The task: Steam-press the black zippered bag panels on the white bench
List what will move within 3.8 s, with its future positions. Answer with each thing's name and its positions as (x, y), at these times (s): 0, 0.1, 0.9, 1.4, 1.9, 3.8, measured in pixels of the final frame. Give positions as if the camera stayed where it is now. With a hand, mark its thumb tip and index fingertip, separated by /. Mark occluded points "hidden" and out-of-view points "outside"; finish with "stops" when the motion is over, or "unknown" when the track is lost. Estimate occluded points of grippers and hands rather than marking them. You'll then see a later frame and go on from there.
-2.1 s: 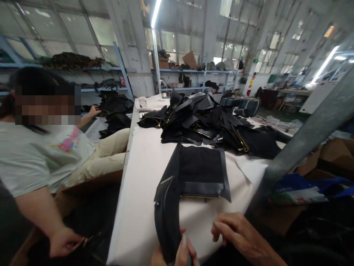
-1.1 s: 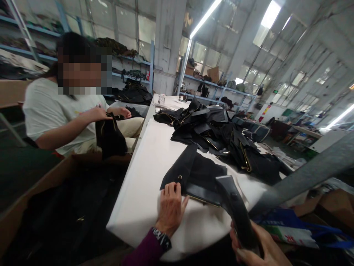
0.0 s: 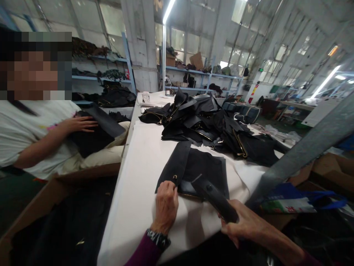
black handheld steamer nozzle: (215, 197) (213, 202) (206, 190) (214, 181) (239, 215) (233, 204)
black zippered bag panel: (195, 170) (194, 171) (204, 168) (204, 184) (209, 185) (139, 190)
left hand: (176, 189)/(179, 190) (175, 186)/(178, 185) (175, 183)/(173, 191) (184, 194)/(184, 200) (182, 181)/(175, 182) (171, 170)/(173, 169)
right hand: (225, 230)/(223, 224) (223, 234)/(219, 224) (217, 223)/(213, 211) (216, 208)/(214, 202) (249, 264)/(243, 248) (241, 244)/(234, 227)

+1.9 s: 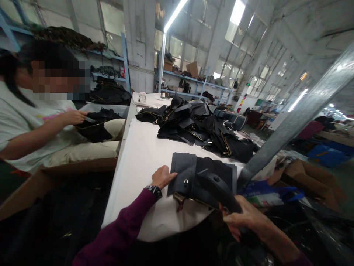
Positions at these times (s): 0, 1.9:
black zippered bag panel: (198, 180) (135, 180)
left hand: (176, 171)/(169, 173) (168, 159)/(169, 159)
right hand: (224, 217)/(221, 212) (220, 210)/(216, 201)

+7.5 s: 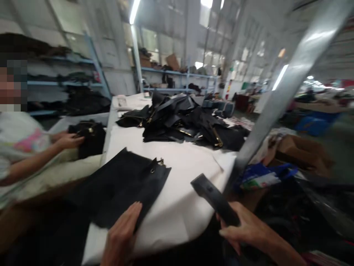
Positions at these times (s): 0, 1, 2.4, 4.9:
black handheld steamer nozzle: (215, 198) (165, 198) (160, 211) hidden
black zippered bag panel: (122, 188) (114, 196) (133, 194) hidden
left hand: (137, 220)/(145, 206) (128, 241)/(142, 221) (112, 208)/(116, 207) unknown
right hand: (216, 236)/(218, 230) (164, 215)/(169, 208) (171, 247)/(172, 230) unknown

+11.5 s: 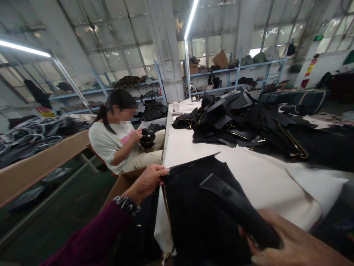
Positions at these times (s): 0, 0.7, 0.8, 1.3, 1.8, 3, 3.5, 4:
black handheld steamer nozzle: (238, 207) (207, 186) (225, 181) (268, 190) (238, 182) hidden hidden (264, 191)
black zippered bag panel: (199, 211) (204, 213) (203, 217) (216, 214) (214, 208) hidden hidden (215, 219)
left hand: (174, 170)/(166, 178) (179, 183)/(176, 193) (179, 189)/(175, 199) (211, 180)/(215, 183) (208, 174)/(211, 168) unknown
right hand: (249, 257)/(240, 239) (214, 220)/(212, 205) (231, 211)/(228, 198) (276, 217)/(270, 215) (241, 205)/(240, 203) (243, 213)/(238, 198) unknown

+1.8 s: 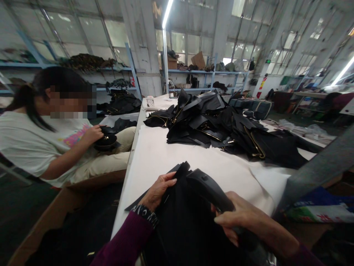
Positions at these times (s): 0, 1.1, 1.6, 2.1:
black handheld steamer nozzle: (211, 190) hidden hidden (237, 204)
black zippered bag panel: (185, 222) hidden hidden (184, 245)
right hand: (214, 219)/(213, 214) (215, 225)/(211, 206) unknown

